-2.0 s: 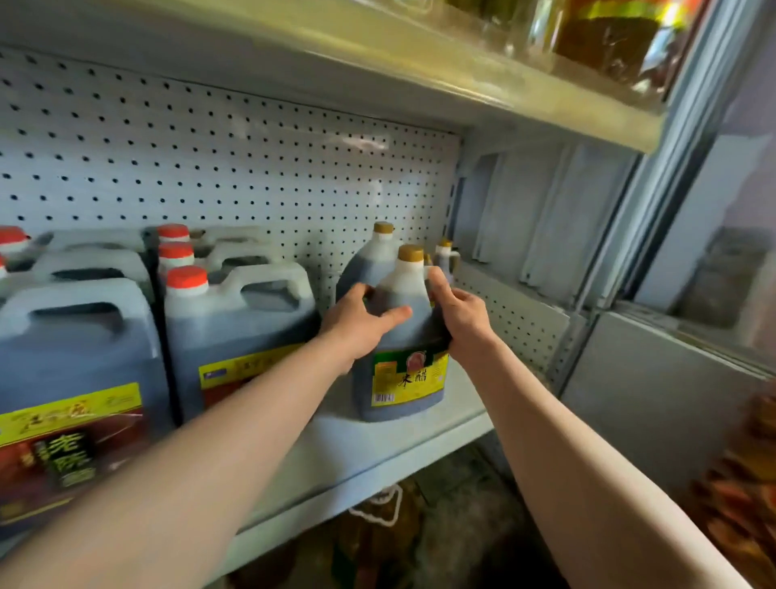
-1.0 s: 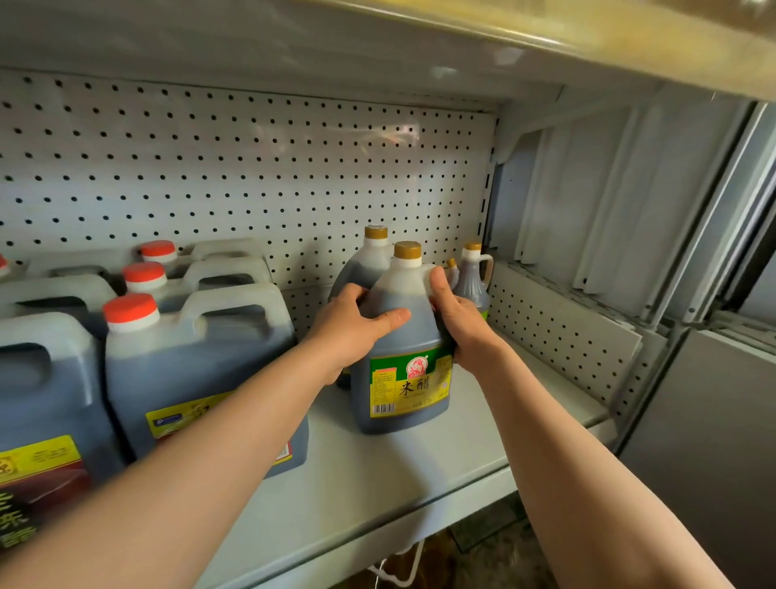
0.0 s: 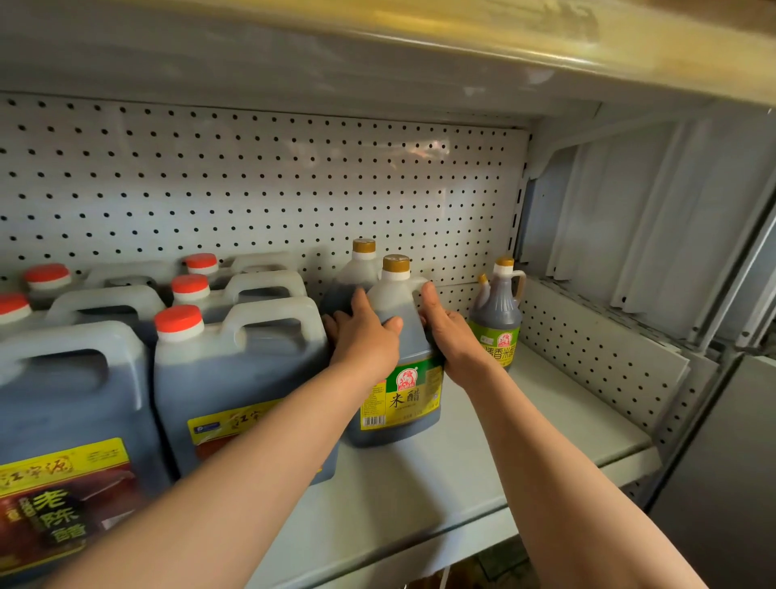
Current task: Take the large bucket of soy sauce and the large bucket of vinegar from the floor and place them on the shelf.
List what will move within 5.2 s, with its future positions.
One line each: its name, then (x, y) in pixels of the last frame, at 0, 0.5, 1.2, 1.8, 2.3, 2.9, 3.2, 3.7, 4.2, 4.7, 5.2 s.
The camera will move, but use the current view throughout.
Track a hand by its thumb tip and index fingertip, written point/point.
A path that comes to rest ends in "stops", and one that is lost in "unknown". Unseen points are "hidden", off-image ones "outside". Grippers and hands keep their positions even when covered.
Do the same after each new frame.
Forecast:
large rice vinegar jug with gold cap: (395, 362) (395, 361) (387, 363) (385, 360) (366, 343) (365, 339) (365, 341) (370, 334) stops
large rice vinegar jug with gold cap: (348, 287) (348, 284) (363, 260) (339, 306) (322, 290) (319, 288) (319, 291) (322, 277) (326, 264) stops
left hand: (392, 314)/(356, 289) (382, 318)/(353, 284) (417, 294)/(390, 280) (397, 292)/(388, 263) (371, 283)/(364, 256) (372, 279)/(361, 251) (374, 279)/(361, 252) (402, 261)/(360, 195) (343, 508)/(353, 404) outside unknown
right hand: (417, 289)/(410, 326) (411, 296)/(400, 332) (406, 368)/(412, 329) (399, 374)/(410, 324) (375, 357)/(388, 314) (375, 354)/(386, 312) (377, 353)/(384, 311) (413, 343)/(439, 328) (423, 546)/(495, 473) unknown

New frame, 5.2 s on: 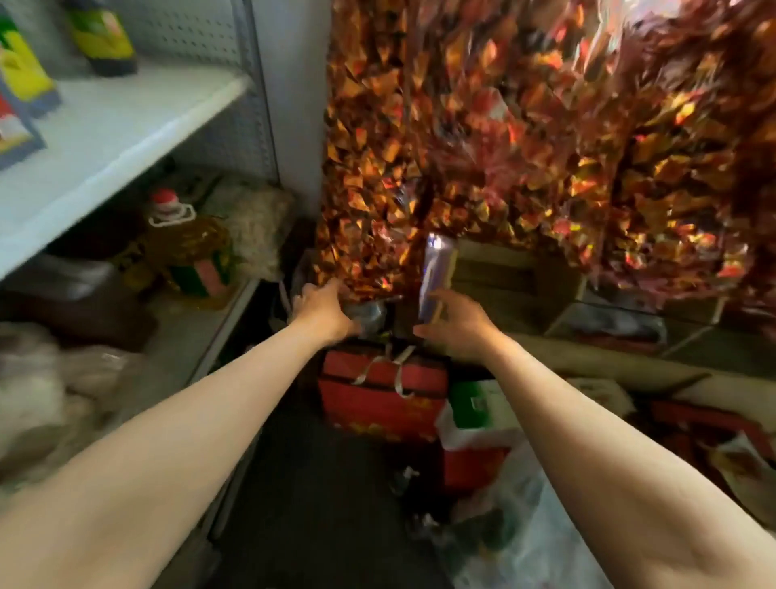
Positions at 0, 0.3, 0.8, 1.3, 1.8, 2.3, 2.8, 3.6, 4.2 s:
small spouted vinegar bottle: (423, 526) (423, 526) (423, 526) (423, 526) (420, 520) (383, 527) (328, 448) (134, 82) (94, 45)
left hand: (365, 326)/(343, 290) (402, 419)/(391, 398) (412, 503)/(403, 495) (415, 525)/(415, 506) (415, 519)/(421, 512) (391, 504)/(386, 513) (326, 402)/(328, 416) outside/(100, 26) outside
right hand: (411, 327)/(426, 294) (443, 418)/(457, 404) (436, 513)/(444, 512) (429, 521)/(436, 514) (423, 525)/(428, 523) (401, 503)/(397, 530) (338, 433)/(347, 425) (154, 127)/(171, 92) (119, 79)/(113, 53)

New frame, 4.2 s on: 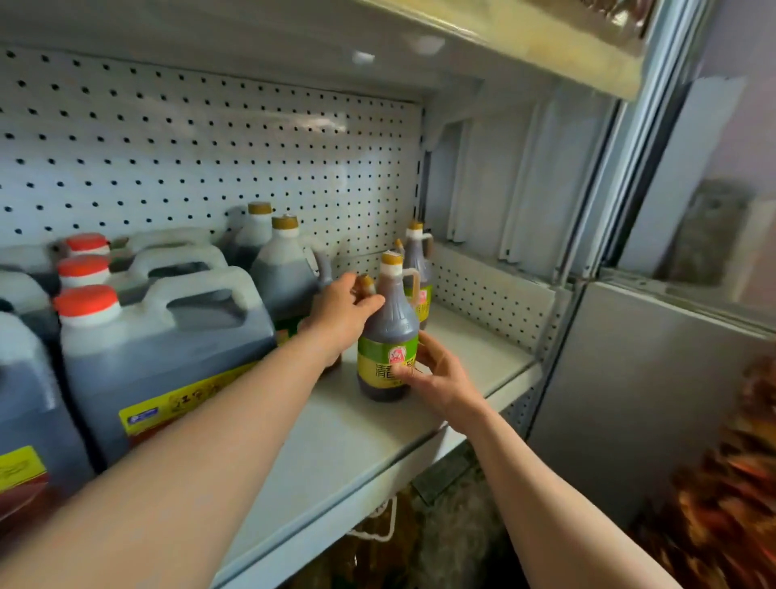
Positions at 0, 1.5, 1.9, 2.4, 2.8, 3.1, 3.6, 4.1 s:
small spouted vinegar bottle: (388, 336) (383, 319) stops
left hand: (383, 295)/(370, 290) outside outside outside outside outside outside outside
right hand: (393, 371)/(403, 335) outside unknown

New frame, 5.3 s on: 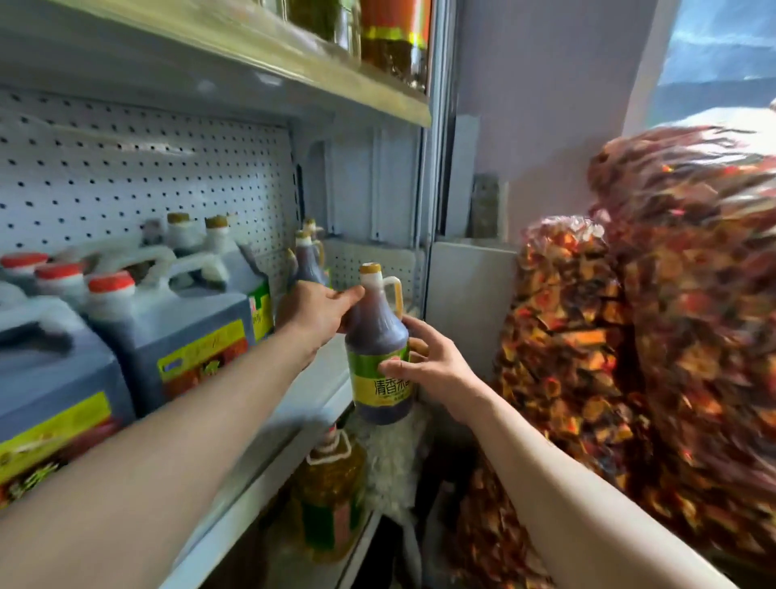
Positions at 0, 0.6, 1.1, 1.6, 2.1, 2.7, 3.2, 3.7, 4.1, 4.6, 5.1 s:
small spouted vinegar bottle: (306, 267) (306, 267) (306, 267) (306, 267) (306, 267) (306, 272) (296, 265) (282, 258) (287, 258) (282, 275) (277, 265)
small spouted vinegar bottle: (378, 352) (355, 283) (352, 286) (351, 292) (340, 303) (336, 302) (323, 297) (308, 293) (308, 297) (302, 298) (296, 301)
left hand: (362, 288)/(356, 307) (346, 243)/(343, 260) (336, 247)/(332, 251) (304, 249)/(304, 255) (329, 285)/(312, 286) (340, 302)/(316, 299) (329, 298)/(308, 295) (318, 290)/(281, 278) (314, 247)/(299, 237) (313, 245)/(296, 242) (306, 248)/(289, 235)
right hand: (387, 376)/(394, 326) (363, 296)/(362, 274) (360, 295)/(357, 275) (361, 301)/(358, 280) (355, 306)/(346, 294) (358, 293)/(337, 295) (343, 291)/(326, 293) (332, 286)/(314, 289) (327, 306)/(312, 287) (322, 309)/(305, 285) (316, 306)/(299, 285)

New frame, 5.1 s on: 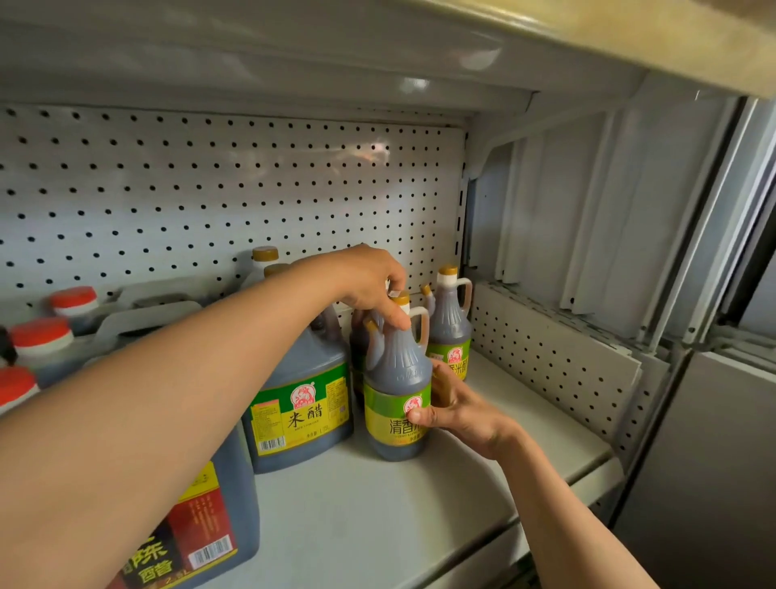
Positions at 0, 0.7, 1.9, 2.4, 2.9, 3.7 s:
small spouted vinegar bottle: (447, 333) (447, 333) (451, 333) (448, 365) (411, 413) (404, 409)
small spouted vinegar bottle: (365, 340) (350, 319) (343, 274) stops
small spouted vinegar bottle: (398, 386) (372, 360) stops
left hand: (410, 326)/(391, 300) (376, 307)/(365, 285) (465, 284)/(460, 259) (471, 296)/(459, 273) (424, 323)/(423, 297) (424, 319)/(418, 297)
right hand: (409, 418)/(405, 367) (379, 383)/(382, 344) (434, 358)/(464, 321) (431, 387)/(453, 345) (411, 435)/(432, 383) (415, 433)/(426, 379)

